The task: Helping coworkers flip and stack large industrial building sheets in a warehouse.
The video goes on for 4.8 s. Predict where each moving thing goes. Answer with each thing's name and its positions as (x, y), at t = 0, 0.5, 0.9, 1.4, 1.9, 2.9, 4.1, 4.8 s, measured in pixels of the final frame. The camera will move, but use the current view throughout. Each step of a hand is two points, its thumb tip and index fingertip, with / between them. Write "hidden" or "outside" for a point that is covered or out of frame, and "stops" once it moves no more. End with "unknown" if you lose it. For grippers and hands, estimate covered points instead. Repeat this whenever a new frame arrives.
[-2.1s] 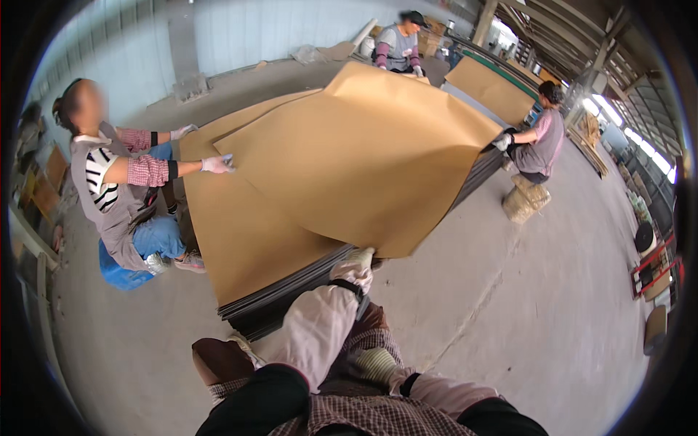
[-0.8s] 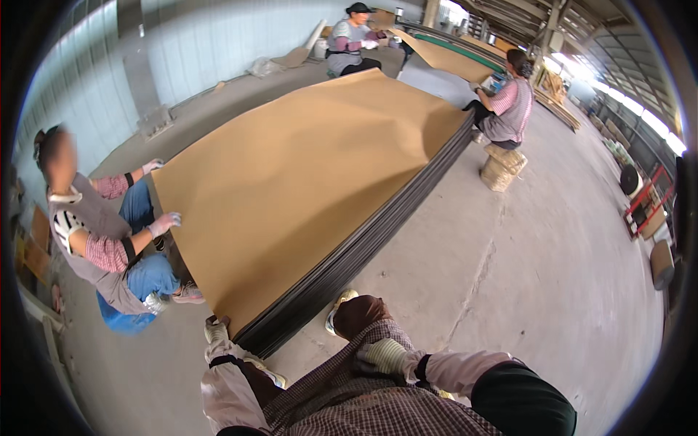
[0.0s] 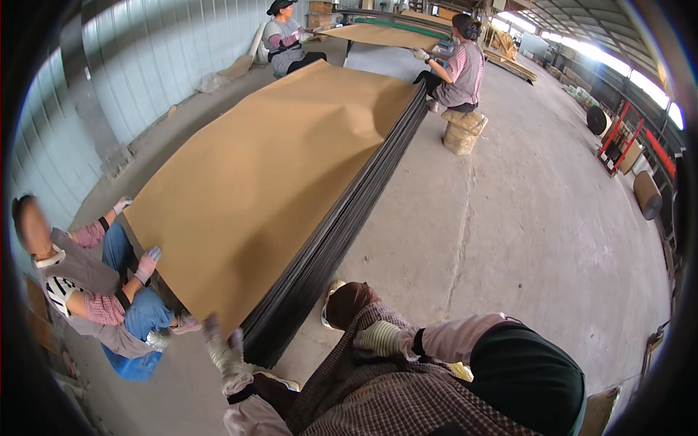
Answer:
large tan building sheet: (278, 174) (275, 167) (282, 149) (281, 185) (281, 141) (286, 163) (286, 163) hidden
large tan building sheet: (384, 36) (384, 36) (384, 36) (384, 36) (384, 36) (384, 36) (384, 36) (233, 202)
left hand: (239, 331)/(217, 320) (276, 333)/(252, 310) (276, 338)/(253, 319) (276, 347)/(248, 322) (279, 350)/(251, 326) (232, 347)/(226, 348) (166, 321)/(192, 305) (231, 336)/(226, 334)
right hand: (363, 353)/(360, 345) (361, 338)/(357, 331) (342, 194)/(343, 170) (341, 153)/(350, 141) (365, 178)/(369, 172) (358, 355)/(357, 346) (366, 345)/(368, 336) (364, 344)/(367, 336)

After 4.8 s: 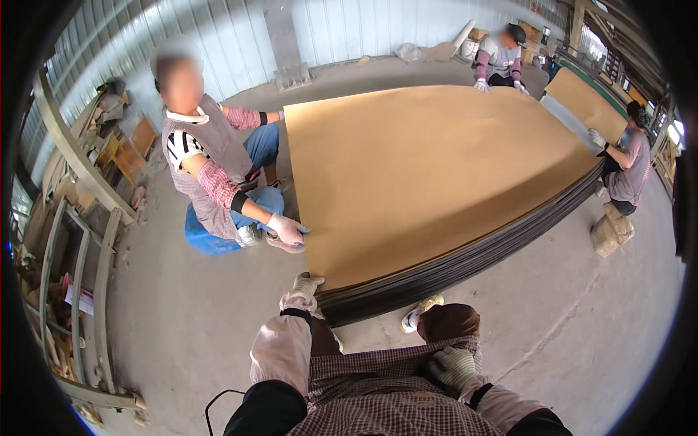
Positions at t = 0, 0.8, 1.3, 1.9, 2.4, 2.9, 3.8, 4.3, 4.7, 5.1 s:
large tan building sheet: (425, 174) (439, 172) (507, 181) (510, 182) (506, 178) (501, 182) stops
left hand: (324, 279)/(319, 274) (322, 290)/(308, 285) (312, 283)/(319, 282) (319, 284)/(323, 287) (319, 286)/(325, 285) (321, 284)/(328, 283) (320, 285)/(323, 284) stops

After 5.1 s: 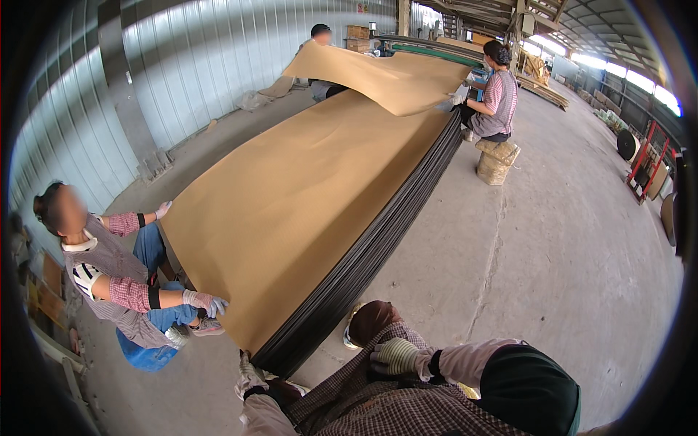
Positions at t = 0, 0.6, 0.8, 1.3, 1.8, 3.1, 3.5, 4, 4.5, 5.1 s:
large tan building sheet: (384, 78) (384, 78) (384, 78) (285, 208) (289, 210) (317, 191) (311, 192) (316, 192) (311, 199) (311, 199)
left hand: (245, 350)/(249, 347) (239, 348)/(226, 348) (219, 325)/(220, 326) (248, 333)/(245, 329) (247, 344)/(239, 344) (244, 346)/(247, 343) (248, 353)/(241, 349) (246, 352)/(235, 342) (245, 359)/(237, 348) (252, 359)/(243, 346)

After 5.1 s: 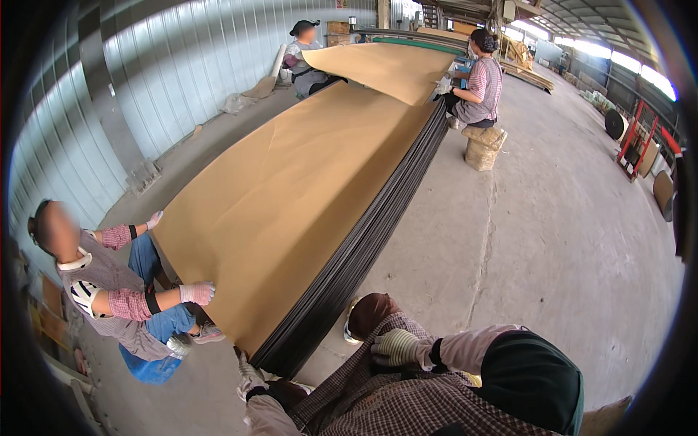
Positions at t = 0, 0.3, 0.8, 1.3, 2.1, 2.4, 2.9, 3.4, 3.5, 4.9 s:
large tan building sheet: (387, 68) (387, 68) (387, 68) (387, 68) (387, 68) (387, 68) (387, 68) (271, 204) stops
left hand: (252, 365)/(242, 352) (246, 370)/(237, 356) (250, 366)/(240, 354) (249, 365)/(241, 354) (229, 318)/(228, 315) (223, 301)/(239, 301) (203, 300)/(228, 289) (229, 325)/(239, 322) (240, 334)/(243, 335) (251, 354)/(241, 353)

